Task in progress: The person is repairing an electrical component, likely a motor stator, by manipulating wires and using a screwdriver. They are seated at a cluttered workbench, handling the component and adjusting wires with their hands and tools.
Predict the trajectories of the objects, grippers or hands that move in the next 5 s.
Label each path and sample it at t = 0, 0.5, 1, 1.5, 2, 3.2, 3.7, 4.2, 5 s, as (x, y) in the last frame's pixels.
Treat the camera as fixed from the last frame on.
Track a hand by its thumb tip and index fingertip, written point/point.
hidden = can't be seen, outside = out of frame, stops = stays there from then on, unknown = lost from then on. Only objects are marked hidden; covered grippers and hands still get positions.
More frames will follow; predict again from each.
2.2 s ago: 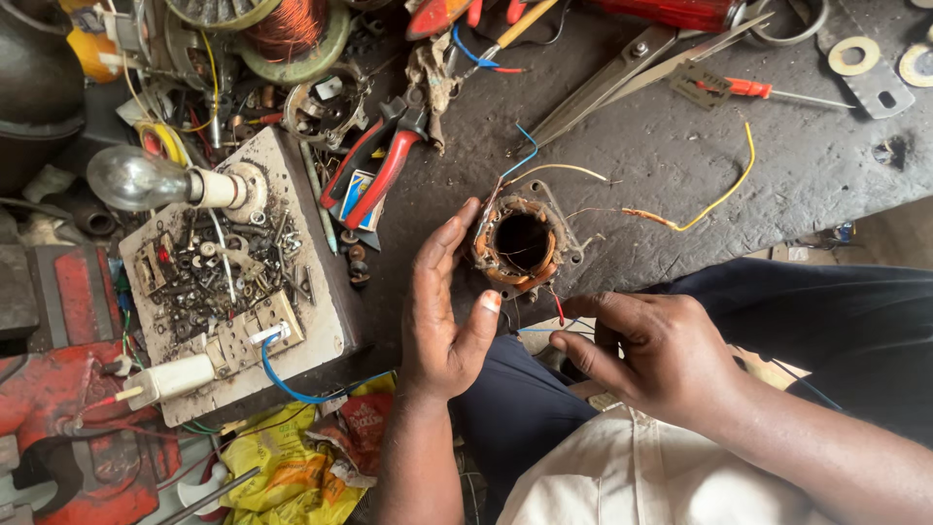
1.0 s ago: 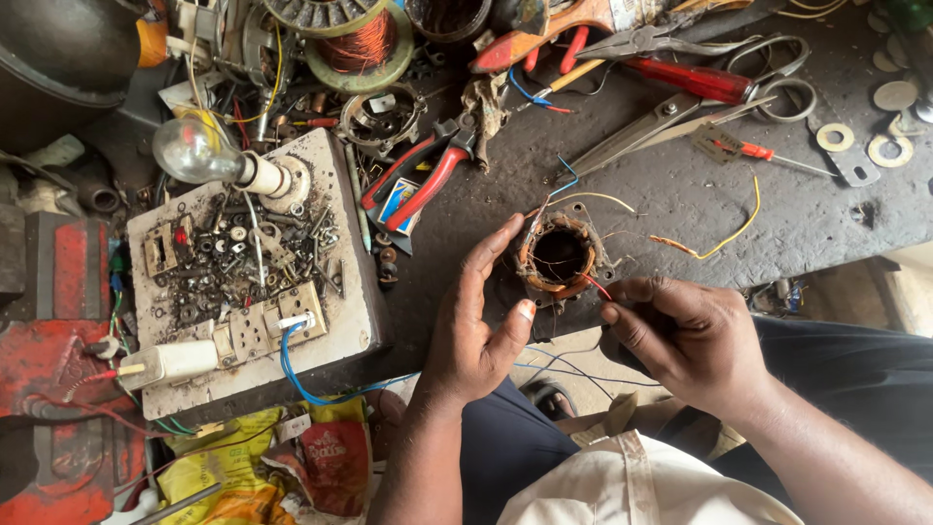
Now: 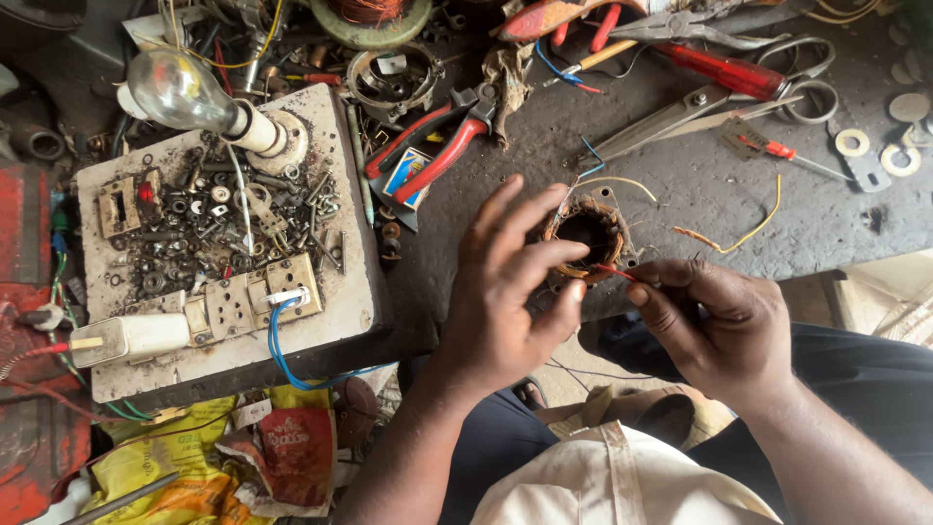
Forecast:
left hand: (576, 288)/(576, 251) (592, 271)/(585, 262) (594, 265)/(585, 255) (596, 261)/(587, 250) (594, 261)/(589, 253) (597, 258)/(592, 247) (591, 257)/(587, 246) (546, 299)/(535, 263) (560, 330)/(542, 324)
right hand: (638, 294)/(644, 277) (635, 296)/(639, 274) (639, 300)/(643, 277) (640, 296)/(646, 277) (662, 290)/(668, 273) (640, 273)/(648, 248) (642, 304)/(647, 267) (660, 282)/(687, 258) (673, 260)/(678, 251)

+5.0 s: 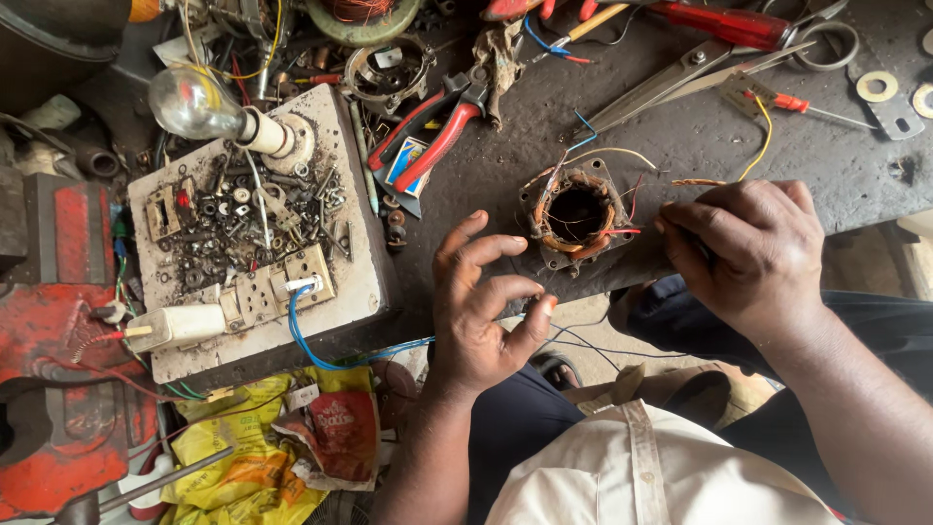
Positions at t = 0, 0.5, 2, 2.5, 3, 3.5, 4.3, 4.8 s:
copper-wound motor stator with coloured lead wires: (576, 213) (576, 213) (575, 216) (584, 221) (598, 238) (594, 237) stops
left hand: (553, 297)/(535, 292) (539, 289)/(518, 286) (566, 271)/(525, 172) (570, 273)/(535, 178) (579, 293)/(554, 199) (570, 293)/(548, 206) (569, 288)/(541, 207) (569, 290)/(549, 211)
right hand: (670, 225)/(673, 214) (687, 253)/(690, 250) (675, 295)/(679, 283) (679, 298)/(681, 286) (691, 303)/(703, 281) (734, 280)/(766, 218) (662, 272)/(651, 243) (796, 294)/(815, 268)

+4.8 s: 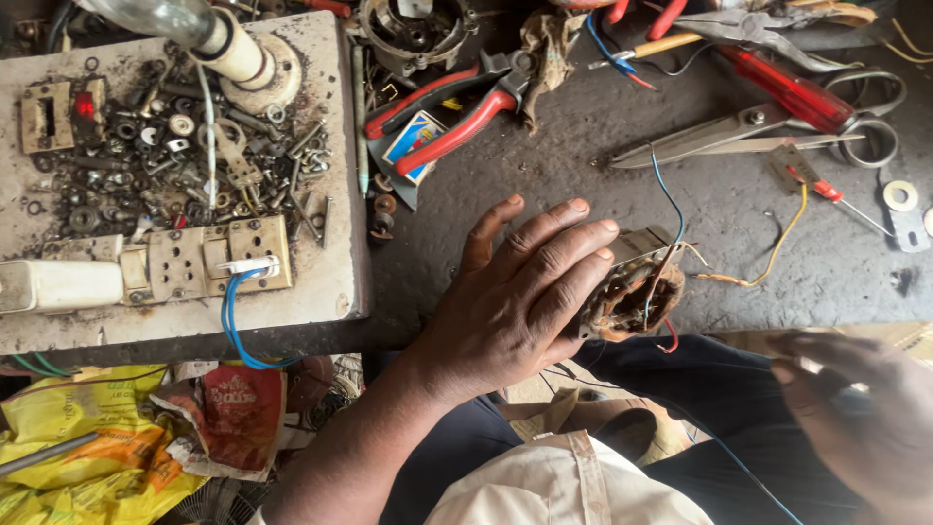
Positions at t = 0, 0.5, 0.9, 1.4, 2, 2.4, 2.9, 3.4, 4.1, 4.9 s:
copper-wound motor stator with coloured lead wires: (633, 292) (669, 290) (695, 285) (703, 288) (702, 286) (699, 283) (695, 286) (685, 288) (650, 274) (638, 271)
left hand: (585, 337)/(609, 258) (622, 320)/(658, 276) (649, 328)/(690, 274) (647, 327)/(689, 278) (649, 326)/(689, 273) (640, 325)/(686, 278) (639, 318)/(683, 274) (629, 319)/(669, 276) (616, 329)/(613, 219) (616, 324)/(617, 213)
right hand: (785, 373)/(811, 354) (714, 396)/(721, 369) (713, 395)/(721, 368) (690, 371)/(708, 338) (697, 358)/(704, 334) (722, 350)/(735, 336) (728, 335)/(741, 321) (720, 323)/(740, 309) (752, 289)/(779, 254) (712, 307)/(730, 285)

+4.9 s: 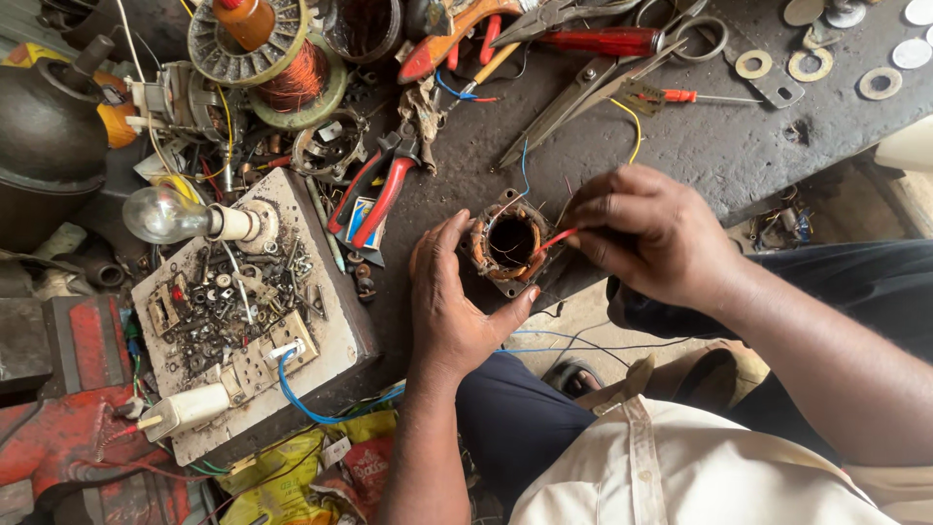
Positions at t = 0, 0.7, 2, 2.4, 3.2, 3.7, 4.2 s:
copper-wound motor stator with coloured lead wires: (512, 244) (505, 246) (501, 246) (501, 246) (494, 254) (499, 242) (518, 239)
left hand: (530, 289)/(461, 213) (525, 292)/(451, 217) (469, 292)/(458, 289) (481, 303)/(432, 260) (471, 288)/(455, 279) (456, 297)/(442, 301) (456, 305)/(444, 287)
right hand: (577, 243)/(572, 221) (566, 219)/(564, 199) (578, 209)/(573, 193) (570, 211)/(567, 197) (529, 289)/(433, 214) (536, 275)/(445, 183) (540, 278)/(455, 188)

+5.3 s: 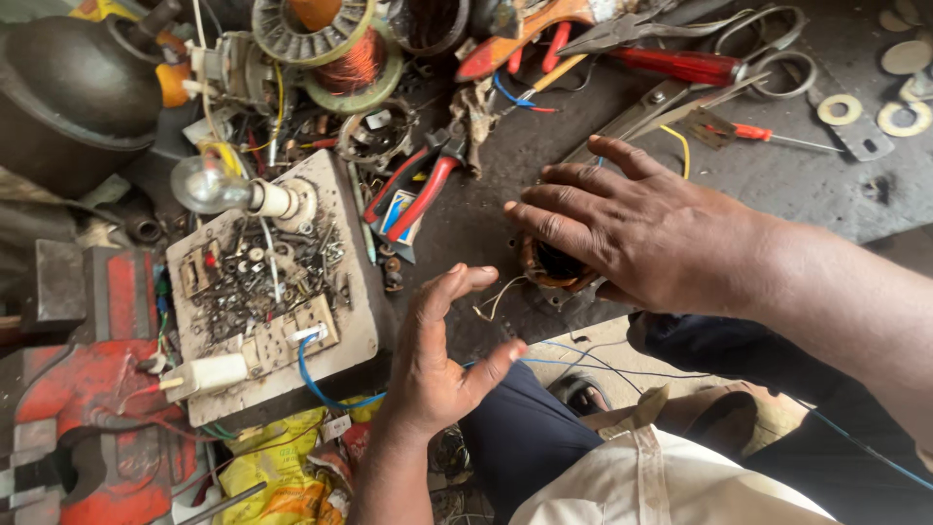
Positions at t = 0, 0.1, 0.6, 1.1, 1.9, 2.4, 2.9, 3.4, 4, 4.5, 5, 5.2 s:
left hand: (518, 342)/(461, 267) (516, 346)/(454, 267) (470, 305)/(467, 293) (438, 314)/(440, 295) (531, 291)/(532, 276) (523, 290)/(515, 285) (526, 295)/(511, 291) (535, 340)/(484, 262) (558, 332)/(492, 241) (560, 322)/(486, 238) (545, 317)/(484, 225) (549, 317)/(485, 227)
right hand: (587, 277)/(505, 199) (584, 270)/(502, 195) (585, 297)/(505, 204) (599, 306)/(530, 187) (741, 350)/(777, 284) (731, 361)/(752, 299) (620, 336)/(619, 303) (599, 289)/(601, 260) (593, 286)/(602, 254) (594, 272)/(598, 241) (595, 264)/(598, 237) (602, 262)/(608, 238)

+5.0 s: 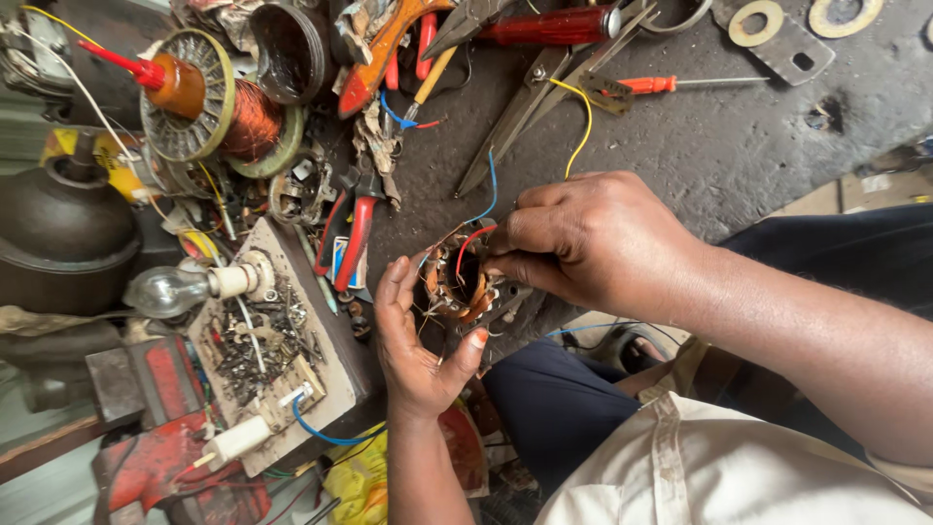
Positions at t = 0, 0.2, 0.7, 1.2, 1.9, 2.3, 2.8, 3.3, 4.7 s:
left hand: (481, 331)/(397, 258) (484, 331)/(403, 255) (489, 330)/(410, 252) (485, 329)/(405, 251) (474, 326)/(404, 245) (473, 328)/(399, 249) (479, 323)/(405, 248) (478, 315)/(412, 239) (469, 319)/(405, 246)
right hand: (501, 276)/(497, 247) (502, 276)/(503, 247) (529, 305)/(516, 279) (553, 269)/(528, 251) (526, 302)/(498, 271) (512, 291)/(484, 264) (513, 282)/(480, 261) (519, 282)/(491, 266) (527, 289)/(485, 275)

